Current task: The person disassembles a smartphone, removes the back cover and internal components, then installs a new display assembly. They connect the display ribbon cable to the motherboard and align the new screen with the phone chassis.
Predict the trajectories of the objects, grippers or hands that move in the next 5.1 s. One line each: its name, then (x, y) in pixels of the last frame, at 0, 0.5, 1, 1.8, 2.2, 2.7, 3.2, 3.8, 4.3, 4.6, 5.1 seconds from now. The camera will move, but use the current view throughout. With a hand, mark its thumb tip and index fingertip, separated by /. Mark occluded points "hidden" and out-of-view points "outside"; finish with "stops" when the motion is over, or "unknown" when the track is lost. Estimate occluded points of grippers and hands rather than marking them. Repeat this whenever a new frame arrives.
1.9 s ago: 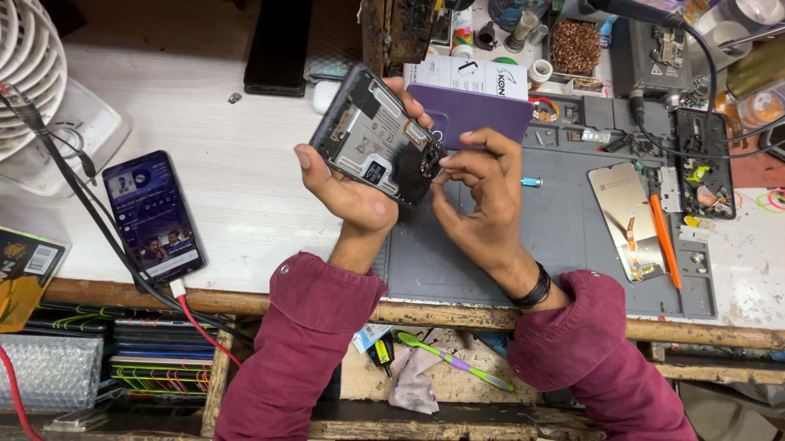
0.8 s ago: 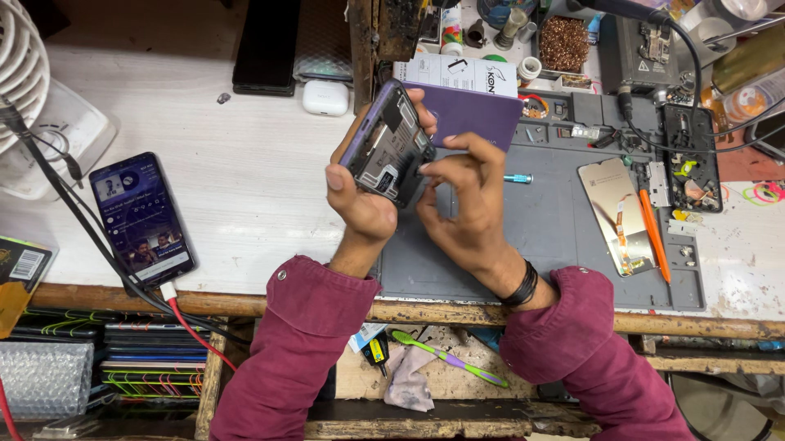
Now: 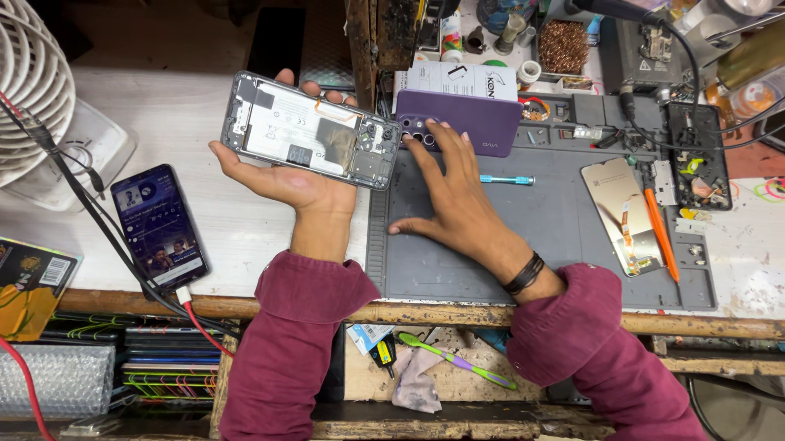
opened smartphone with frame: (312, 131) (298, 123) (300, 128) (348, 133) (349, 138) (460, 125) (490, 177) (482, 194) (471, 175) (470, 188) (469, 179)
small blue screwdriver: (504, 180) (504, 180) (504, 180) (483, 179) (433, 397) stops
left hand: (211, 146)/(283, 75) (207, 140)/(274, 73) (205, 138)/(268, 73) (247, 118)/(330, 71) (249, 127)/(330, 78) (352, 117)/(420, 83) (466, 182)/(475, 161) (437, 155)/(442, 121) (446, 171)/(450, 130) (446, 167)/(452, 124) (437, 152)/(442, 118)
right hand: (391, 233)/(410, 140) (388, 319)/(411, 230) (373, 283)/(397, 200) (498, 188)/(490, 168) (480, 290)/(472, 238) (522, 137)/(551, 86) (500, 151)/(508, 117) (491, 244)/(481, 166) (481, 187)/(482, 141) (478, 183)/(463, 146) (481, 177)/(478, 131)

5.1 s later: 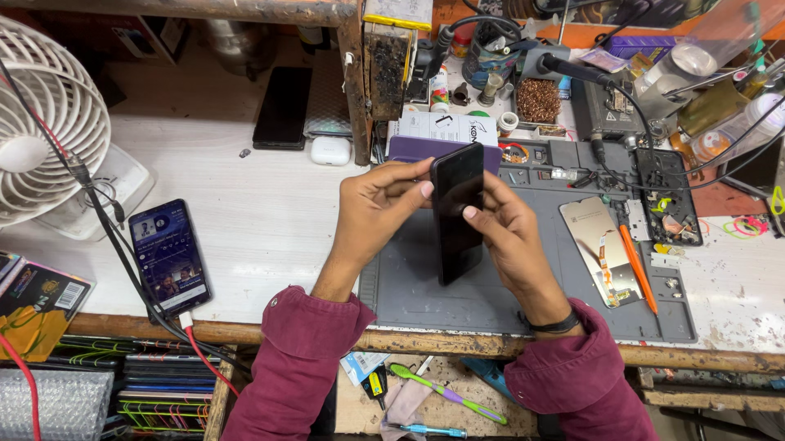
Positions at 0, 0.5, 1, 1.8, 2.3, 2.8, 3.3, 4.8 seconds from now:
opened smartphone with frame: (457, 212) (455, 210) (454, 212) (450, 213) (458, 215) (485, 206) (494, 203) (512, 195)
left hand: (427, 188)/(431, 160) (422, 182)/(426, 163) (421, 187)/(425, 167) (419, 187)/(423, 172) (436, 213)/(442, 191) (456, 243)/(463, 223) (454, 255)/(469, 234) (458, 248)/(474, 216)
right hand: (468, 211)/(466, 171) (464, 211)/(469, 166) (461, 212)/(463, 170) (457, 214)/(464, 172) (455, 206)/(466, 178) (495, 183)/(495, 179) (509, 180)/(502, 176) (546, 177)/(522, 171)

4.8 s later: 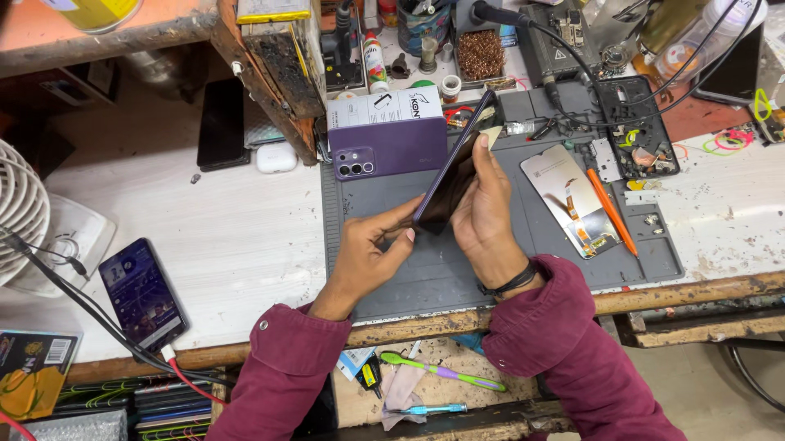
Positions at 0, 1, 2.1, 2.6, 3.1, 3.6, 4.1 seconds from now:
opened smartphone with frame: (454, 165) (451, 163) (416, 204) (419, 198) (414, 191) (407, 194) (390, 209)
left hand: (409, 232)/(418, 196) (407, 235)/(411, 200) (377, 226)/(388, 203) (380, 233)/(390, 198) (363, 221)/(381, 202) (372, 226)/(381, 196) (349, 206)/(356, 188)
right hand: (486, 138)/(463, 136) (480, 143)/(458, 137) (424, 238)/(401, 164) (424, 231)/(405, 159) (418, 232)/(411, 149) (415, 236)/(407, 153) (387, 220)/(392, 158)

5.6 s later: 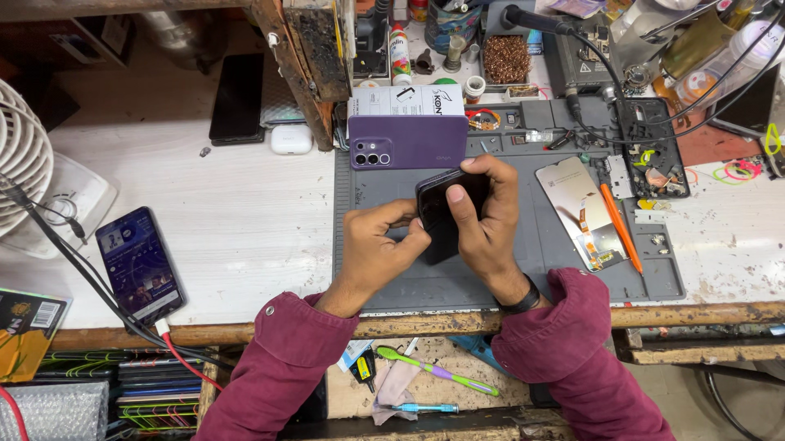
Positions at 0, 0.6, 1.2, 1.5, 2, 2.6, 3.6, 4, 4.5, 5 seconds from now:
opened smartphone with frame: (448, 214) (474, 205) (473, 197) (475, 197) (489, 196) (413, 178) (400, 243) (407, 247) (418, 260) (421, 257)
left hand: (421, 220)/(424, 207) (432, 243)/(439, 210) (430, 255)/(441, 234) (429, 255)/(444, 225) (435, 261)/(450, 222) (363, 205)/(350, 135) (382, 198)/(430, 225) (392, 214)/(435, 245) (422, 247)/(456, 258) (420, 245)/(452, 250)
right hand: (456, 192)/(472, 168) (450, 192)/(510, 145) (466, 184)/(520, 148) (472, 182)/(530, 147) (511, 170)/(550, 128) (449, 218)/(473, 147) (426, 225)/(445, 182) (437, 234)/(455, 192) (455, 246)/(475, 213) (455, 239)/(476, 211)

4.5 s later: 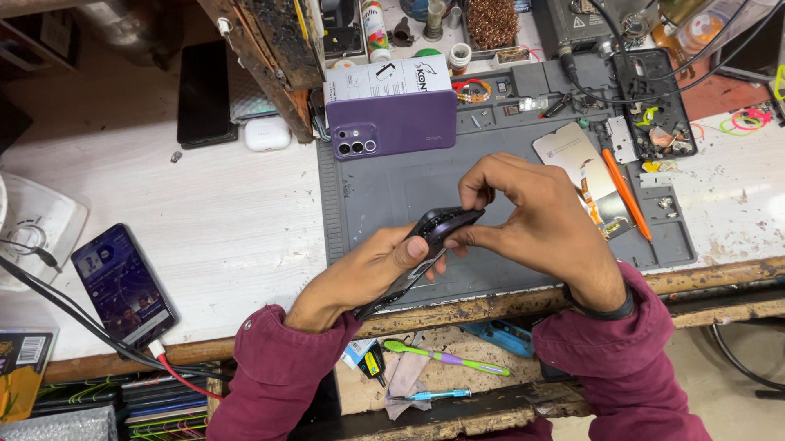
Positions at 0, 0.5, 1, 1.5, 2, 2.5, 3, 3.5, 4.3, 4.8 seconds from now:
opened smartphone with frame: (415, 257) (417, 254) (399, 242) (365, 214) (385, 236) (398, 245) (389, 245) (391, 247) stops
left hand: (417, 245)/(455, 248) (414, 243)/(450, 239) (392, 216)/(426, 228) (323, 181)/(383, 160) (346, 184)/(414, 186) (350, 191)/(427, 203) (336, 182)/(410, 186) (341, 182)/(417, 215) (334, 180)/(420, 210) (343, 179)/(419, 196)
right hand: (453, 239)/(473, 202) (452, 230)/(472, 199) (424, 220)/(443, 180) (394, 238)/(401, 164) (414, 200)/(413, 145) (424, 183)/(433, 169) (398, 256)/(391, 202) (400, 225)/(405, 207) (405, 217)/(413, 204) (404, 211)/(414, 195)

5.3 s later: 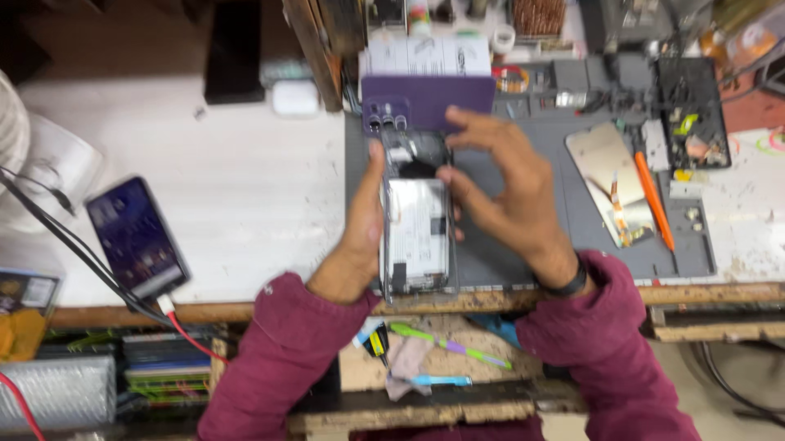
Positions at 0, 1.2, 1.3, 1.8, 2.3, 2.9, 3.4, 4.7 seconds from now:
opened smartphone with frame: (417, 214) (420, 194) (420, 194) (422, 194) (421, 196) (404, 192) (418, 180) (425, 177)
green and purple toothbrush: (451, 345) (451, 345) (451, 345) (420, 365) (412, 348) stops
metal tweezers: (423, 329) (423, 329) (423, 329) (514, 332) (722, 340) (510, 277) (438, 257) (449, 245)
left hand: (366, 145)/(442, 164) (345, 160)/(370, 107) (343, 160)/(371, 110) (351, 159)/(373, 110) (350, 167)/(371, 116) (328, 181)/(339, 119) (338, 178)/(348, 119) (353, 166)/(358, 126)
right hand: (447, 176)/(460, 147) (455, 360)/(446, 346) (457, 352)/(445, 336) (441, 378)/(431, 354) (641, 323)/(626, 310) (461, 257)/(494, 246) (419, 246)/(426, 239) (434, 246)/(447, 236)

